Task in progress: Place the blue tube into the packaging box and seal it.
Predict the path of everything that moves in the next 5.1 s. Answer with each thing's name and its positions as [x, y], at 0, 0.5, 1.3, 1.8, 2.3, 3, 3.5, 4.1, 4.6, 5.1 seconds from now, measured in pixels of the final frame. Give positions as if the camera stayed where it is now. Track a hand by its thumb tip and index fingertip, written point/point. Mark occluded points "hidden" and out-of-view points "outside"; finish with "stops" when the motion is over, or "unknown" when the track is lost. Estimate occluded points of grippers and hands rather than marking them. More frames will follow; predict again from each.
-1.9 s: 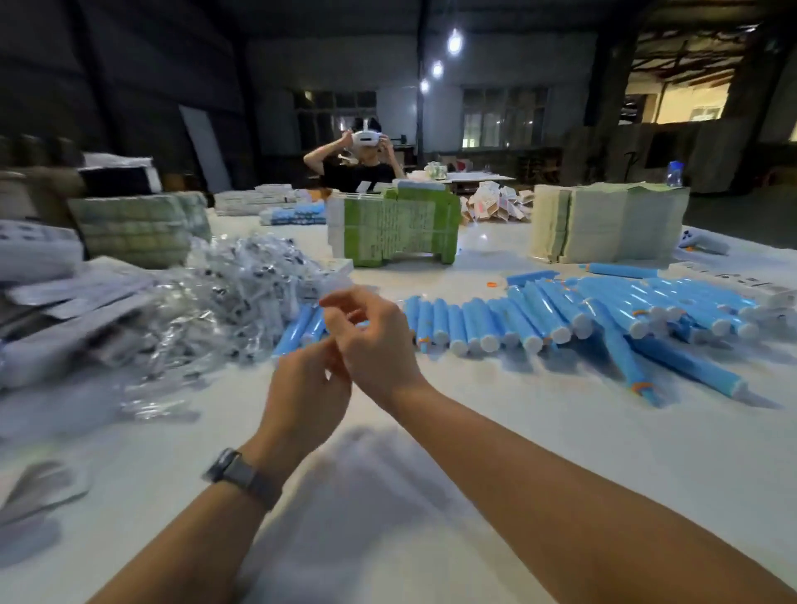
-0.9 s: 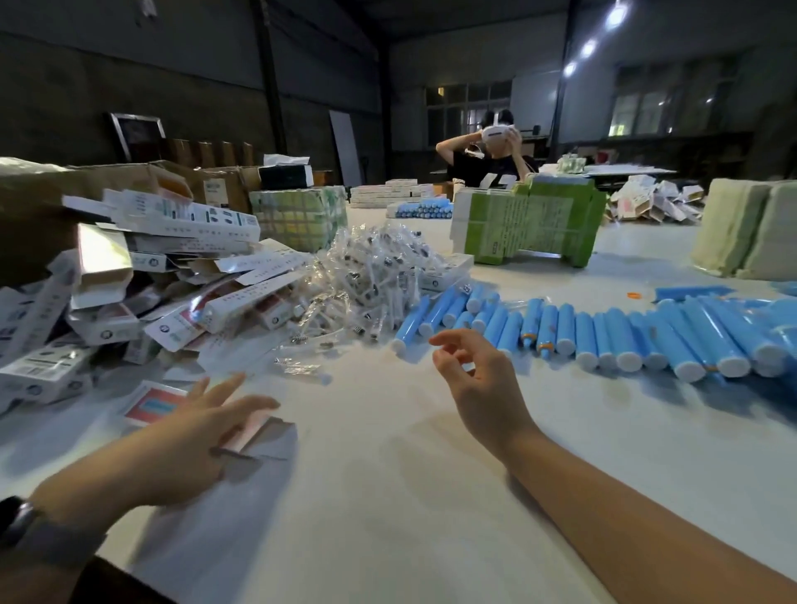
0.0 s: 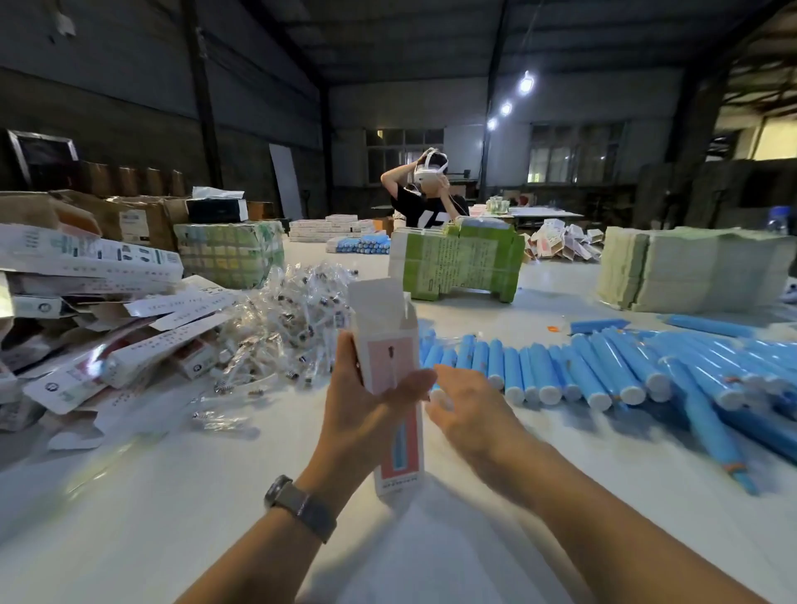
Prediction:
white and pink packaging box: [394, 399] [394, 402] [399, 404] [396, 406] [407, 408] [381, 388] [239, 328] [285, 341] [388, 384] [411, 408]
blue tube: [446, 361] [446, 361] [451, 384] [465, 307] [446, 248] hidden hidden hidden hidden hidden
left hand: [436, 377]/[391, 346] [439, 382]/[407, 351] [438, 380]/[408, 348] [434, 382]/[412, 349] [441, 382]/[416, 351] [421, 367]/[388, 348] [287, 301]/[229, 299] [328, 316]/[284, 312] [433, 388]/[389, 354] [447, 387]/[411, 351]
right hand: [430, 398]/[421, 375] [437, 393]/[439, 387] [459, 406]/[460, 382] [459, 302]/[474, 262] [423, 278]/[465, 181] [410, 313]/[408, 301] unknown

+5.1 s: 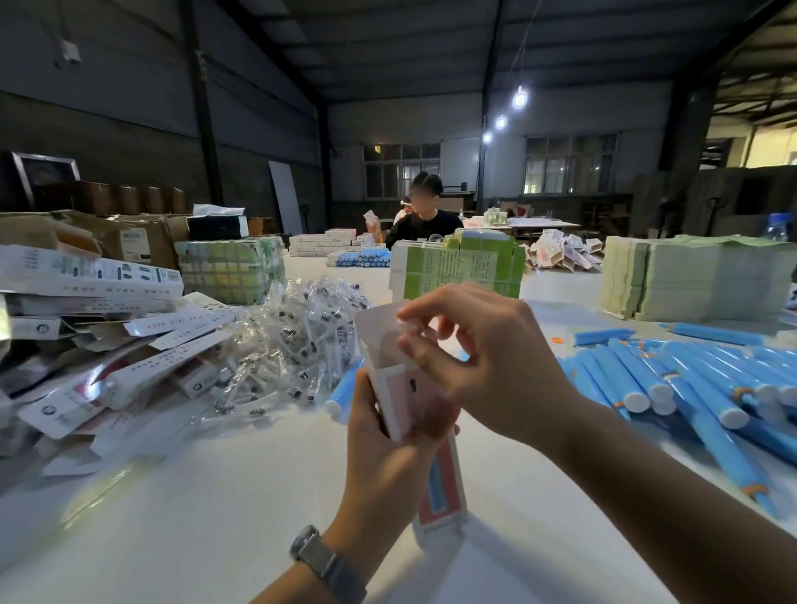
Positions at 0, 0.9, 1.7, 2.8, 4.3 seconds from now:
white and pink packaging box: [420, 430] [411, 440] [403, 440] [403, 444] [414, 446]
left hand: [455, 405]/[416, 368] [412, 380]/[378, 333] [398, 377]/[394, 355] [384, 369]/[388, 344] [397, 376]/[398, 345]
right hand: [404, 335]/[402, 316] [412, 354]/[425, 303] [411, 356]/[414, 343] [410, 360]/[427, 338] [413, 356]/[410, 352]

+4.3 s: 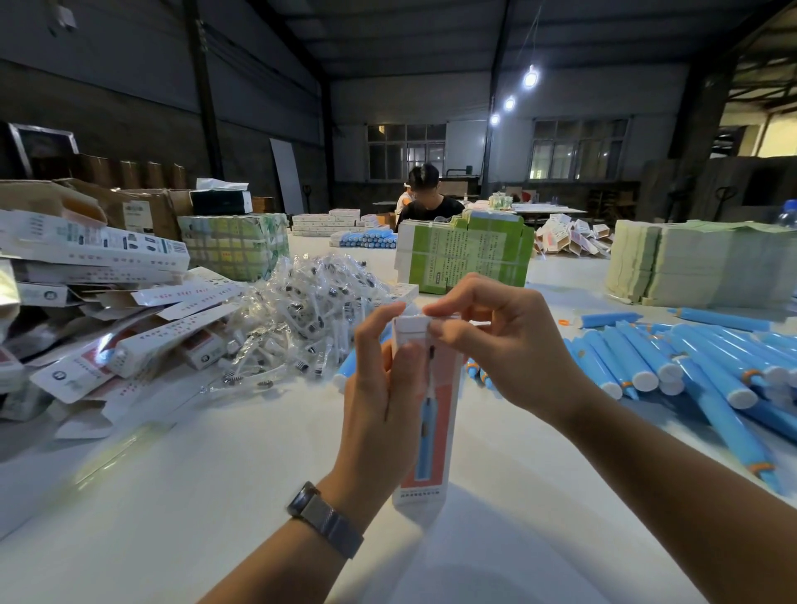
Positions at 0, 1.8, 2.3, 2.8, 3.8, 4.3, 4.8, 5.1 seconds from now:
white and pink packaging box: [430, 411] [444, 401] outside outside hidden hidden hidden hidden
white and pink packaging box: [172, 335] [172, 335] hidden hidden [185, 319] [230, 318] [387, 348] [376, 367]
left hand: [414, 342]/[415, 311] [406, 352]/[415, 291] unknown
right hand: [430, 324]/[427, 319] [416, 344]/[420, 299] [796, 411]/[794, 397] outside [368, 378]/[358, 381] [375, 375]/[365, 372] [383, 357]/[381, 335] [387, 354]/[376, 341]

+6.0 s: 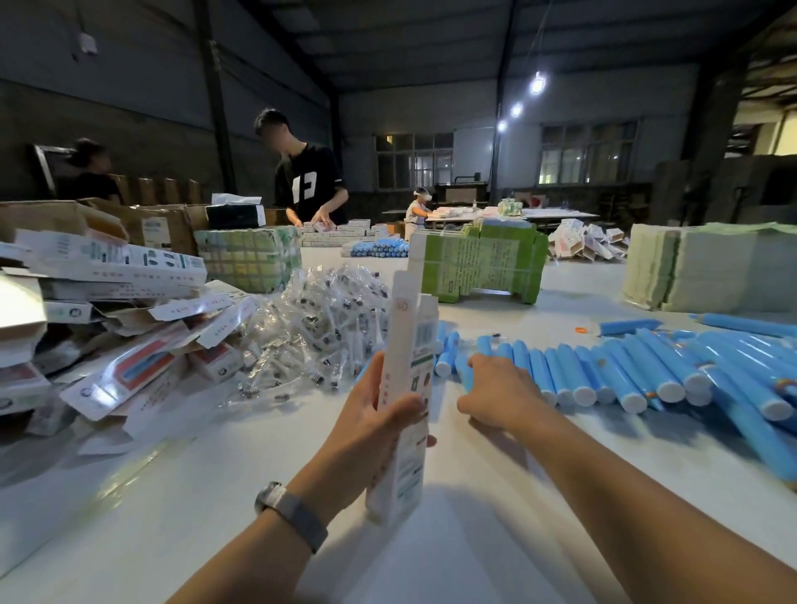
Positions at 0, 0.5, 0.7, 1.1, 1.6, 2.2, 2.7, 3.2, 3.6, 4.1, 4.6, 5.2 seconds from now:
white and pink packaging box: [406, 405] [397, 400] [398, 406] [400, 407] [394, 409] [372, 398] [298, 346] [303, 343] [361, 367] [384, 367] [386, 377] [382, 397]
blue tube: [466, 371] [475, 365] [475, 288] [485, 207] [423, 276] hidden hidden hidden hidden hidden hidden hidden
brush head in clear wrapper: hidden hidden hidden hidden hidden hidden hidden hidden [429, 270] [408, 279] hidden hidden
left hand: [435, 409]/[431, 358] [384, 352]/[423, 351] [382, 340]/[423, 358] [377, 351]/[431, 359] [405, 373]/[424, 362] [378, 374]/[397, 346] [304, 347]/[304, 329] [309, 351]/[313, 338] [370, 368]/[369, 341] [394, 375]/[382, 363] [399, 373]/[387, 351] [388, 368]/[377, 340]
right hand: [466, 397]/[471, 384] [468, 372]/[486, 357] [471, 275]/[470, 279] [476, 194]/[477, 202] [407, 285]/[432, 212] [388, 309]/[392, 316] [346, 377]/[340, 363] [350, 371]/[342, 371] [442, 263]/[432, 257] [403, 276]/[419, 243] [392, 313]/[404, 320] [383, 332]/[376, 303]

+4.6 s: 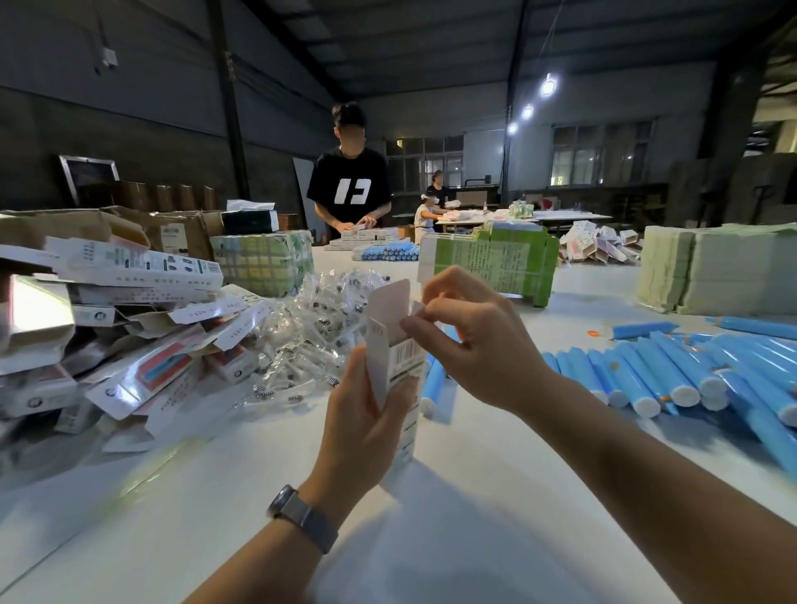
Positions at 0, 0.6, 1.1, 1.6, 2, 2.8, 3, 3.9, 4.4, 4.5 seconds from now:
white and pink packaging box: [398, 380] [394, 399] [394, 408] [400, 411] [403, 414] stops
left hand: [411, 376]/[399, 354] [400, 370]/[390, 343] [378, 347]/[369, 306] [369, 342]/[376, 329] [375, 345]/[386, 335] [372, 340]/[363, 316] [376, 339]/[390, 323] [377, 338]/[386, 335] [383, 349]/[381, 314] [383, 349]/[382, 311]
right hand: [404, 316]/[416, 324] [395, 336]/[388, 307] [400, 338]/[422, 302] [399, 344]/[416, 301] [402, 348]/[408, 320] [402, 350]/[408, 292] [404, 351]/[401, 326] [396, 337]/[397, 335] [400, 325]/[402, 326] [400, 325]/[402, 326]

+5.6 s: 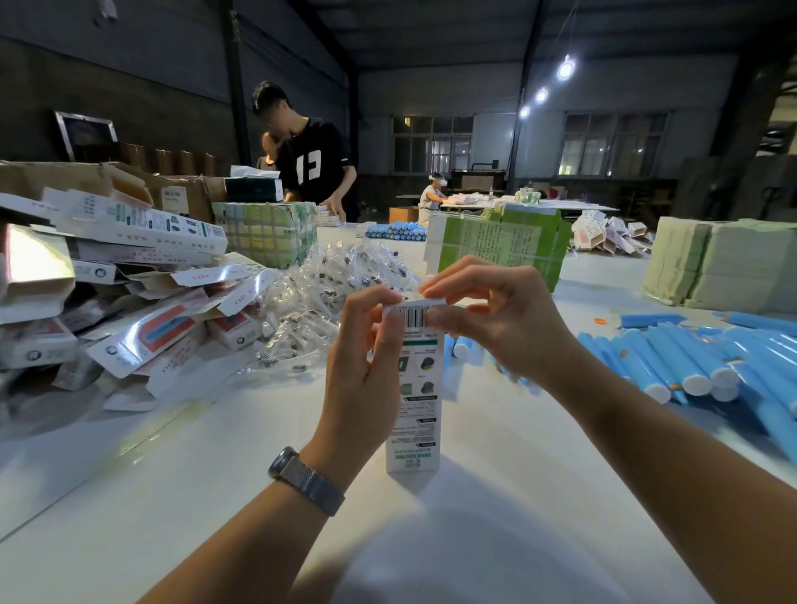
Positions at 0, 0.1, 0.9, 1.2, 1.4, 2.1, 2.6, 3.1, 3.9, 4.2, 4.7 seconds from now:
white and pink packaging box: [416, 386] [417, 388] [478, 384] [602, 427] [720, 468] outside hidden hidden hidden hidden hidden
white and pink packaging box: [152, 330] [152, 330] [152, 330] [152, 330] [152, 330] [152, 330] [152, 330] [162, 324] [395, 346] [466, 348] [438, 376]
left hand: [395, 312]/[401, 307] [399, 308]/[405, 302] [436, 356]/[414, 272] unknown
right hand: [429, 315]/[425, 297] [428, 315]/[426, 302] [444, 344]/[473, 271] unknown

